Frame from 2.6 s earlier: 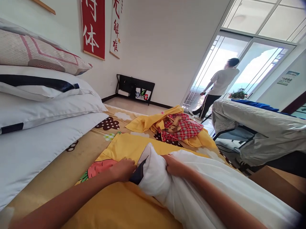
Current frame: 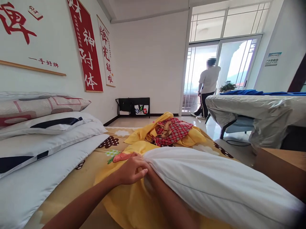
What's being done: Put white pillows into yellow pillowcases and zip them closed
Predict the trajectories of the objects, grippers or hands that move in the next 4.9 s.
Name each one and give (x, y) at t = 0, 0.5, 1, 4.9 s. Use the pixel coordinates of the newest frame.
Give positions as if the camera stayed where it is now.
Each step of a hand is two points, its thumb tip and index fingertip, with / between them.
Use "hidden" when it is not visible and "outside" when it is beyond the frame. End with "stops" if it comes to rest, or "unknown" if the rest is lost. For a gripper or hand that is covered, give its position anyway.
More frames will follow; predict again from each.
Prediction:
white pillow: hidden (204, 189) (205, 183) (162, 174)
yellow pillowcase with carrot print: (127, 191) (124, 180) (121, 181) (110, 170)
left hand: (144, 170)/(136, 173) (133, 184)/(128, 192) (139, 158)/(140, 154) (109, 154)/(113, 151)

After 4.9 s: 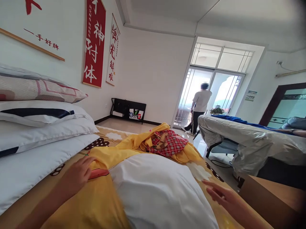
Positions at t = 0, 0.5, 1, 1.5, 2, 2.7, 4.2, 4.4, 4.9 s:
white pillow: (160, 194) (160, 185) (162, 190) (157, 199) (161, 219) hidden (152, 226) (155, 225) (143, 222)
yellow pillowcase with carrot print: (100, 184) (104, 167) (108, 170) (106, 171) (119, 171) (127, 182) (142, 174) (146, 173) (144, 172)
left hand: (103, 163)/(107, 159) (131, 153)/(133, 149) (147, 162)/(146, 164) (150, 158)/(150, 158) (164, 186)/(165, 184) (126, 219)/(126, 218) (120, 132)/(121, 130) (118, 127)/(120, 128) (117, 140)/(108, 151)
right hand: (199, 178)/(193, 174) (143, 178)/(142, 173) (146, 171)/(144, 165) (167, 197)/(162, 198) (159, 192)/(155, 185) (149, 156)/(149, 157) unknown

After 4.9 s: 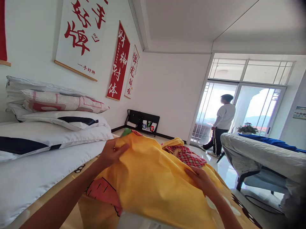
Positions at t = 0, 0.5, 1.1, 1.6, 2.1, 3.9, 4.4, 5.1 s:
white pillow: (146, 223) (143, 219) (156, 223) outside outside (198, 221) (163, 216) (160, 208)
yellow pillowcase with carrot print: (151, 181) (146, 185) (146, 188) (145, 195) (146, 191) (149, 182) (145, 184) (145, 179)
left hand: (130, 146)/(122, 155) (139, 145)/(138, 140) (143, 147)/(138, 154) (148, 161)/(145, 163) unknown

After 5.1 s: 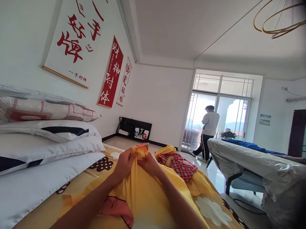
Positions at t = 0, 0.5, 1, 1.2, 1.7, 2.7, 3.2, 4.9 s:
white pillow: (157, 226) (155, 220) (161, 214) (160, 219) outside (170, 228) hidden outside
yellow pillowcase with carrot print: (141, 194) (144, 178) (149, 176) (148, 176) (144, 184) (148, 178) (140, 184) hidden
left hand: (135, 153)/(132, 158) (118, 170)/(116, 177) (105, 177)/(103, 184) (104, 183)/(100, 192) (107, 191)/(110, 187) (125, 188)/(124, 182) (128, 186)/(129, 187) unknown
right hand: (139, 161)/(139, 160) (153, 149)/(156, 156) (165, 147)/(165, 154) (165, 149)/(165, 154) (156, 148)/(157, 151) (163, 144)/(163, 143) unknown

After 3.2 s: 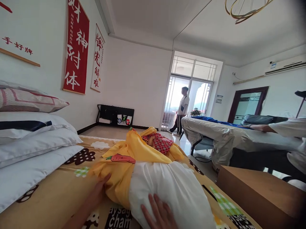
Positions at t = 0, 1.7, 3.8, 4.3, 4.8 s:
yellow pillowcase with carrot print: (124, 165) hidden (89, 217) (91, 213) outside

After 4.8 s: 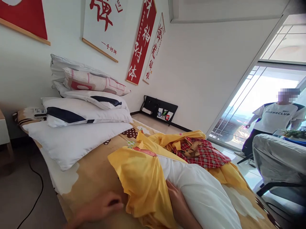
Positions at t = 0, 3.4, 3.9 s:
white pillow: hidden outside (199, 216)

